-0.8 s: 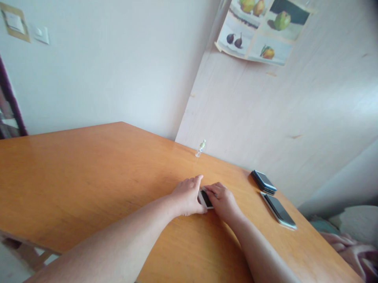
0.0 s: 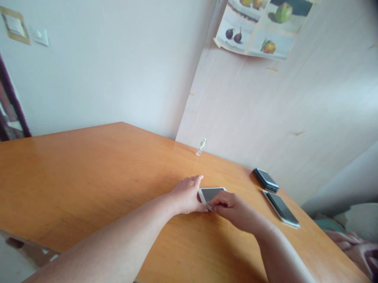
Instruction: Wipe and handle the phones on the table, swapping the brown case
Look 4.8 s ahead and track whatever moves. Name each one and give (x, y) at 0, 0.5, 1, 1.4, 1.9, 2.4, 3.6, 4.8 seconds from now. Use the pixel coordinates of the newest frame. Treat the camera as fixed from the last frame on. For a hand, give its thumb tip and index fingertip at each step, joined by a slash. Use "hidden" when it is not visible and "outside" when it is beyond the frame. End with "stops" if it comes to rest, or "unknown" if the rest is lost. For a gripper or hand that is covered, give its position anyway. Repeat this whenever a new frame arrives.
white smartphone: (213, 195) (211, 188) (206, 184) (209, 185) (211, 188) (208, 193) (214, 195) (221, 192)
small gray cloth: (211, 208) (223, 193) (221, 189) (203, 193) (203, 196) (206, 195) (223, 185) (198, 195)
left hand: (209, 212)/(204, 177) (200, 201)/(203, 186) (201, 200)/(198, 177) (199, 200)/(201, 180) (199, 202)/(202, 181) (201, 206)/(204, 182) (202, 207)/(203, 173) (203, 206)/(204, 173)
right hand: (216, 209)/(209, 212) (225, 191)/(222, 193) (222, 189)/(221, 190) (210, 194)/(205, 195) (209, 194)/(206, 197) (212, 192)/(210, 196) (223, 185)/(221, 191) (203, 196)/(199, 198)

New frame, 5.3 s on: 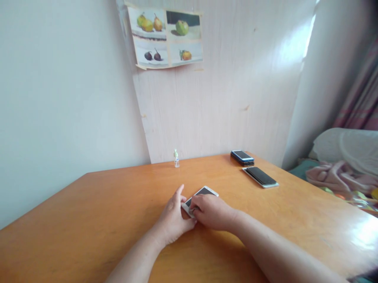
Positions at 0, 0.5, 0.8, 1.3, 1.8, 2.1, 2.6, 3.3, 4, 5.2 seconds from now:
white smartphone: (200, 197) (200, 199) (198, 199) (193, 195) (198, 193) (197, 194) (197, 194) (194, 197) (196, 203) (193, 207)
small gray cloth: (192, 211) (204, 198) (211, 192) (202, 184) (210, 180) (192, 194) (190, 195) (205, 187) (204, 190) hidden
left hand: (194, 219)/(182, 187) (193, 220)/(183, 187) (194, 216)/(186, 189) (188, 200)/(190, 206) (189, 203)/(190, 207) (189, 204)/(190, 208) (189, 202)/(189, 209) (192, 207)/(185, 194) (196, 220)/(188, 208) (195, 222)/(181, 189)
right hand: (197, 210)/(194, 211) (200, 215)/(198, 214) (214, 191)/(214, 192) (204, 187)/(202, 187) (212, 181)/(207, 180) (198, 193)/(192, 196) (197, 194)/(190, 196) (206, 187)/(204, 189) (208, 191)/(201, 189) (193, 197)/(192, 196)

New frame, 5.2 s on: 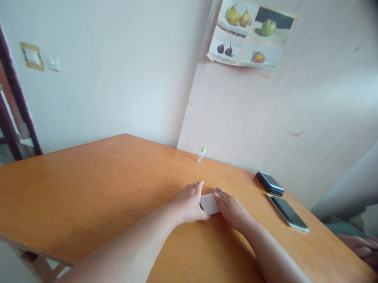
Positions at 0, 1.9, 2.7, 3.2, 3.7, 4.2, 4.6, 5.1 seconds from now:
white smartphone: (210, 204) (214, 203) (218, 199) (218, 200) (217, 200) (215, 203) stops
small gray cloth: hidden (222, 200) hidden hidden (205, 204) (223, 208) (209, 209) (212, 212)
left hand: (209, 217)/(204, 182) (210, 220)/(206, 189) (209, 214)/(205, 186) (208, 214)/(205, 186) (209, 218)/(205, 185) (210, 219)/(206, 189) (209, 216)/(206, 190) (207, 216)/(206, 195)
right hand: (214, 195)/(210, 194) (221, 205)/(216, 208) (206, 206)/(196, 199) (206, 210)/(196, 200) (213, 214)/(201, 204) (227, 206)/(224, 207) (214, 209)/(210, 211) (214, 212)/(209, 212)

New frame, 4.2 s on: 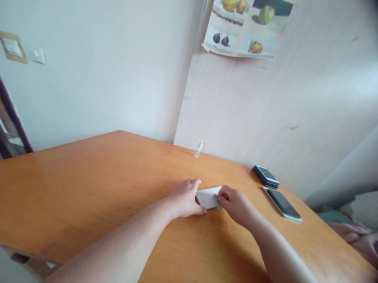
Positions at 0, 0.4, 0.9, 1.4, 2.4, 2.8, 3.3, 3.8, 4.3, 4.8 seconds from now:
small gray cloth: (219, 202) (205, 203) (207, 206) (206, 204) (199, 200) (203, 202) (208, 205) (207, 204) (206, 202) (201, 199)
right hand: (222, 200)/(220, 201) (210, 204)/(206, 206) (210, 207)/(204, 207) (208, 204)/(202, 206) (205, 200)/(194, 197) (211, 200)/(203, 201) (213, 204)/(207, 205) (211, 205)/(207, 206) (208, 203)/(203, 204) (209, 200)/(199, 199)

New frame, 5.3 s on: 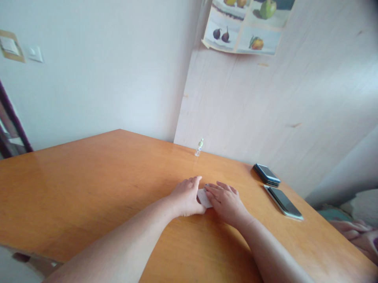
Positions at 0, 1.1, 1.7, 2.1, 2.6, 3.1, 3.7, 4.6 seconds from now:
white smartphone: (205, 198) (212, 195) (215, 193) (210, 193) (211, 194) (211, 194) (214, 191) (218, 189)
small gray cloth: hidden (224, 194) (208, 194) (214, 192) (220, 190) (225, 188) (224, 188) (231, 185)
left hand: (204, 208)/(202, 179) (203, 209)/(203, 195) (202, 207)/(204, 195) (199, 204)/(202, 189) (200, 205)/(203, 189) (203, 205)/(203, 194) (208, 197)/(205, 195) (208, 190)/(206, 196)
right hand: (210, 194)/(205, 189) (226, 206)/(222, 204) (213, 211)/(208, 204) (209, 203)/(205, 197) (207, 202)/(205, 197) (221, 198)/(220, 199) (229, 190)/(223, 190) (237, 180)/(232, 188)

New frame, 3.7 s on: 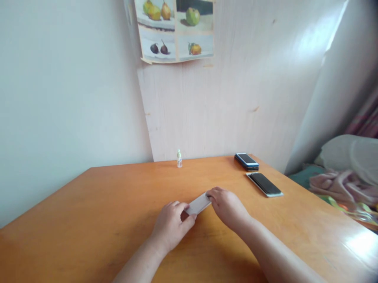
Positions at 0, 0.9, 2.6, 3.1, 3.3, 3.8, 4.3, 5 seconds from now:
white smartphone: (199, 204) (201, 203) (204, 206) (202, 203) (203, 201) (198, 204) (196, 202) (193, 189)
small gray cloth: (209, 197) (212, 192) hidden (211, 189) (195, 204) (194, 200) (197, 201) (205, 218)
left hand: (194, 215)/(192, 213) (192, 209)/(193, 213) (198, 219)/(194, 222) (193, 213)/(193, 219) (192, 211)/(192, 218) (190, 206)/(191, 211) (189, 203)/(190, 204) (189, 200)/(188, 195)
right hand: (213, 197)/(208, 198) (216, 185)/(215, 193) unknown

